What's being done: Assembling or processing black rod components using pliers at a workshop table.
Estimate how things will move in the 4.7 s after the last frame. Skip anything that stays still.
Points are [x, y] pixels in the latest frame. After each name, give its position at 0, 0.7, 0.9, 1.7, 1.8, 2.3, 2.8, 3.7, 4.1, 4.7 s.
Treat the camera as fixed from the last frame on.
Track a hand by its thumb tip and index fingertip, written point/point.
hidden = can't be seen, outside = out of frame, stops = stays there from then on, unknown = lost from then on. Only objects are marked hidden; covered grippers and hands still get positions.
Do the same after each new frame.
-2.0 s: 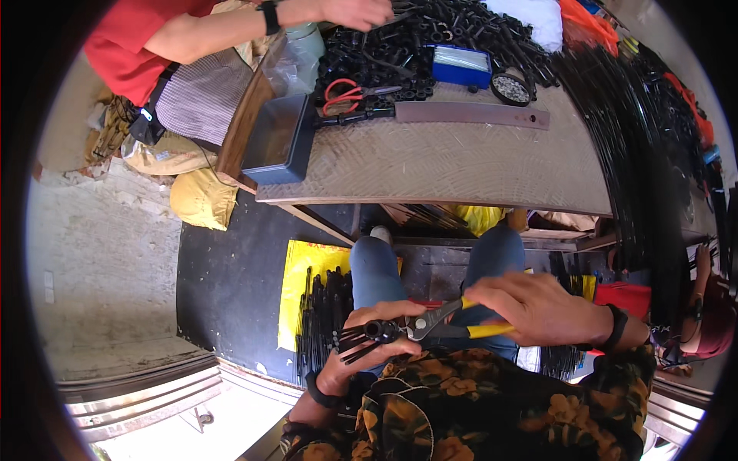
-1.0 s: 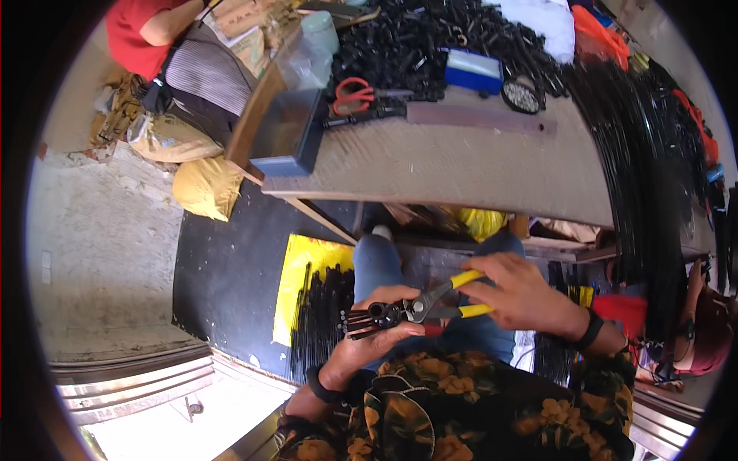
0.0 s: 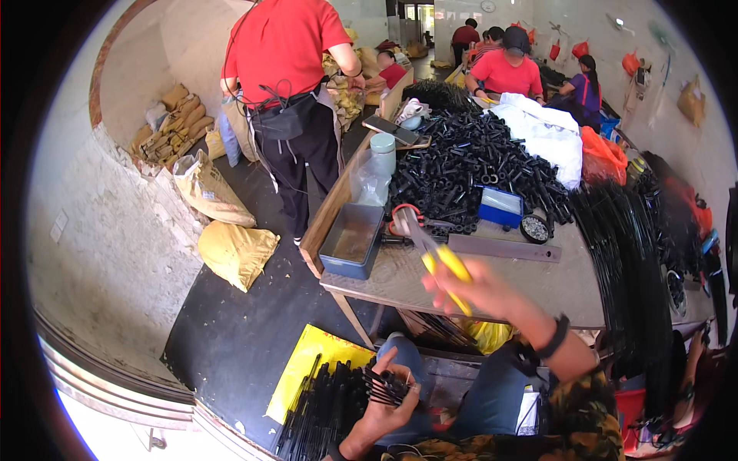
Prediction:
yellow-handled cutting pliers: [434, 256] [347, 155] [340, 157] [340, 180] [347, 212] [435, 368] [454, 379] [477, 398] stops
bundle of black umbrella ribs with plastic hub: [390, 388] [360, 398] [357, 395] [367, 395] [368, 393] [387, 380] [431, 376] [402, 361] [401, 363] [408, 362]
left hand: [418, 389]/[393, 352] [384, 396]/[358, 360] [383, 396]/[358, 359] [392, 395]/[370, 360] [393, 393]/[371, 358] [407, 384]/[389, 349] [443, 389]/[432, 348] [425, 369]/[416, 360] [422, 370]/[409, 342] [429, 368]/[420, 355]
right hand: [436, 274]/[431, 283] [347, 171]/[352, 173] [344, 169]/[350, 170] [344, 197]/[353, 199] [354, 230]/[361, 231] [430, 387]/[427, 382] [449, 393]/[447, 388] [479, 408]/[477, 401] stops

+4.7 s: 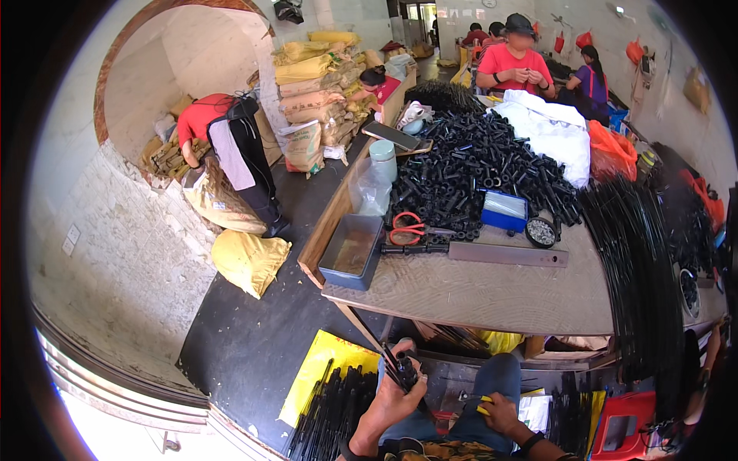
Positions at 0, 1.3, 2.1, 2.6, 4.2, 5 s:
left hand: [425, 379]/[416, 365] [425, 381]/[407, 347] [419, 379]/[405, 348] [417, 379]/[402, 349] stops

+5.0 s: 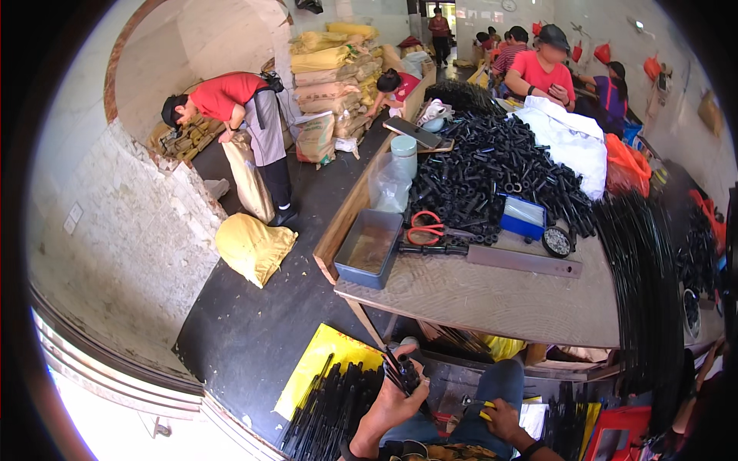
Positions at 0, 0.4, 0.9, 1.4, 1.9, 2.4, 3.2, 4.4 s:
yellow-handled cutting pliers: [483, 410] [484, 409] [486, 413] [467, 382] [465, 364] [448, 370] [450, 365] [453, 401]
bundle of black umbrella ribs with plastic hub: [405, 376] [404, 372] [394, 378] [379, 397] [389, 402] [387, 397] [406, 399] [380, 404]
left hand: [428, 384]/[411, 349] [429, 382]/[413, 350] [418, 388]/[402, 355] [404, 396]/[391, 360] [414, 402]/[406, 377] [409, 399]/[407, 392] [431, 409]/[427, 395] [409, 409]/[399, 370]
right hand: [484, 420]/[483, 413] [485, 419]/[483, 411] [484, 421]/[482, 412] [478, 382]/[471, 370] [439, 408]/[445, 371] [419, 399]/[425, 391] [442, 390]/[440, 384] [464, 413]/[463, 398]

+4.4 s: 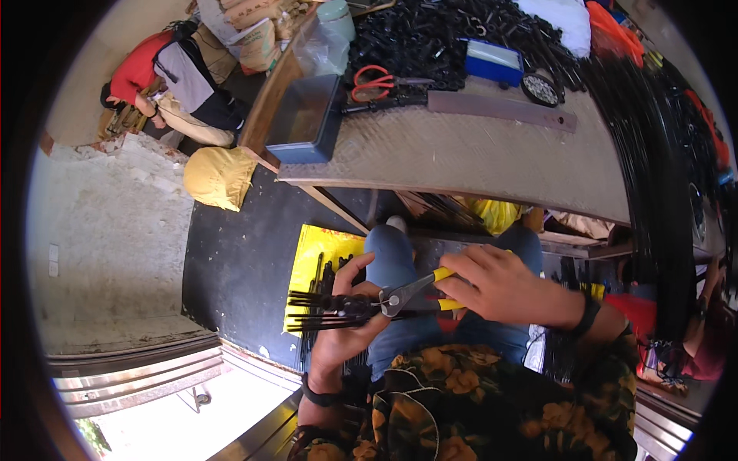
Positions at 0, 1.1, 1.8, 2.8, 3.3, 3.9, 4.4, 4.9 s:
yellow-handled cutting pliers: [436, 290] [434, 281] [430, 311] [430, 286] [473, 185] [536, 77] [541, 75] [534, 74]
bundle of black umbrella ribs with plastic hub: [349, 309] [353, 303] [357, 285] [339, 296] [335, 281] [349, 282] [351, 288] [343, 294]
left hand: [386, 308]/[362, 261] [397, 316]/[389, 282] [325, 282]/[391, 269] [316, 300]/[368, 288] [310, 278]/[349, 253] [352, 280]/[346, 265] [320, 278]/[354, 265] [316, 281]/[354, 268]
right hand: [452, 305]/[447, 285] [468, 280]/[451, 263] [454, 320]/[454, 340] [449, 303]/[432, 283] [476, 213]/[488, 196] [538, 96]/[545, 93] [547, 90]/[551, 85] [537, 90]/[542, 81]

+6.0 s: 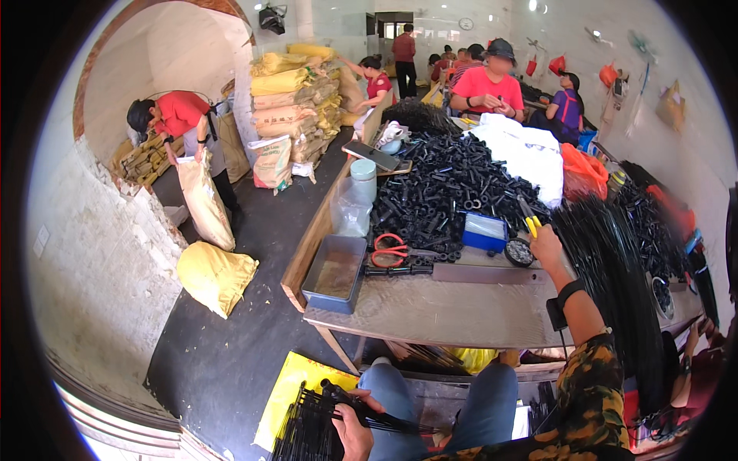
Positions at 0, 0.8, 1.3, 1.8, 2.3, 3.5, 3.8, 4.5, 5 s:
yellow-handled cutting pliers: [532, 222] [480, 309] [428, 384] [447, 391] [437, 391] [435, 399] [435, 390] [430, 390] [419, 403]
bundle of black umbrella ribs with plastic hub: [361, 413] [386, 415] [394, 419] [402, 418] [402, 417] [397, 418] [391, 418] [381, 419] [378, 418]
left hand: [334, 402]/[362, 394] [374, 407]/[404, 384] [389, 419]/[414, 397] [398, 417]/[419, 405] [403, 415]/[420, 408] [398, 417]/[412, 409] [395, 418]/[406, 406] [371, 405]/[386, 397] [372, 396]/[388, 388]
right hand: [529, 236]/[537, 236] [474, 333]/[469, 332] [423, 395]/[426, 382] [425, 410]/[428, 401] [420, 410]/[420, 403] [410, 415]/[418, 405] [406, 415]/[410, 408] [400, 410]/[402, 409] [397, 414]/[398, 405]

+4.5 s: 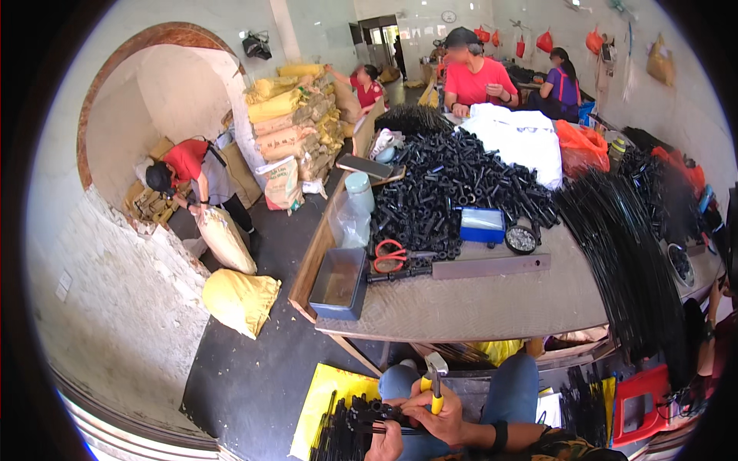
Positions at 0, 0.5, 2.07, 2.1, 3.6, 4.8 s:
yellow-handled cutting pliers: [434, 386] [423, 399] [428, 389] [430, 392] [450, 402] [460, 400]
left hand: [381, 404]/[398, 396] [380, 395]/[397, 387] [386, 406]/[409, 401] [380, 407]/[407, 401] [386, 424]/[407, 396] [382, 407]/[411, 396]
right hand: [406, 408]/[407, 406] [402, 411]/[402, 403] [416, 408]/[419, 396] [428, 405]/[426, 393] [474, 400]/[473, 386] [480, 403]/[468, 393]

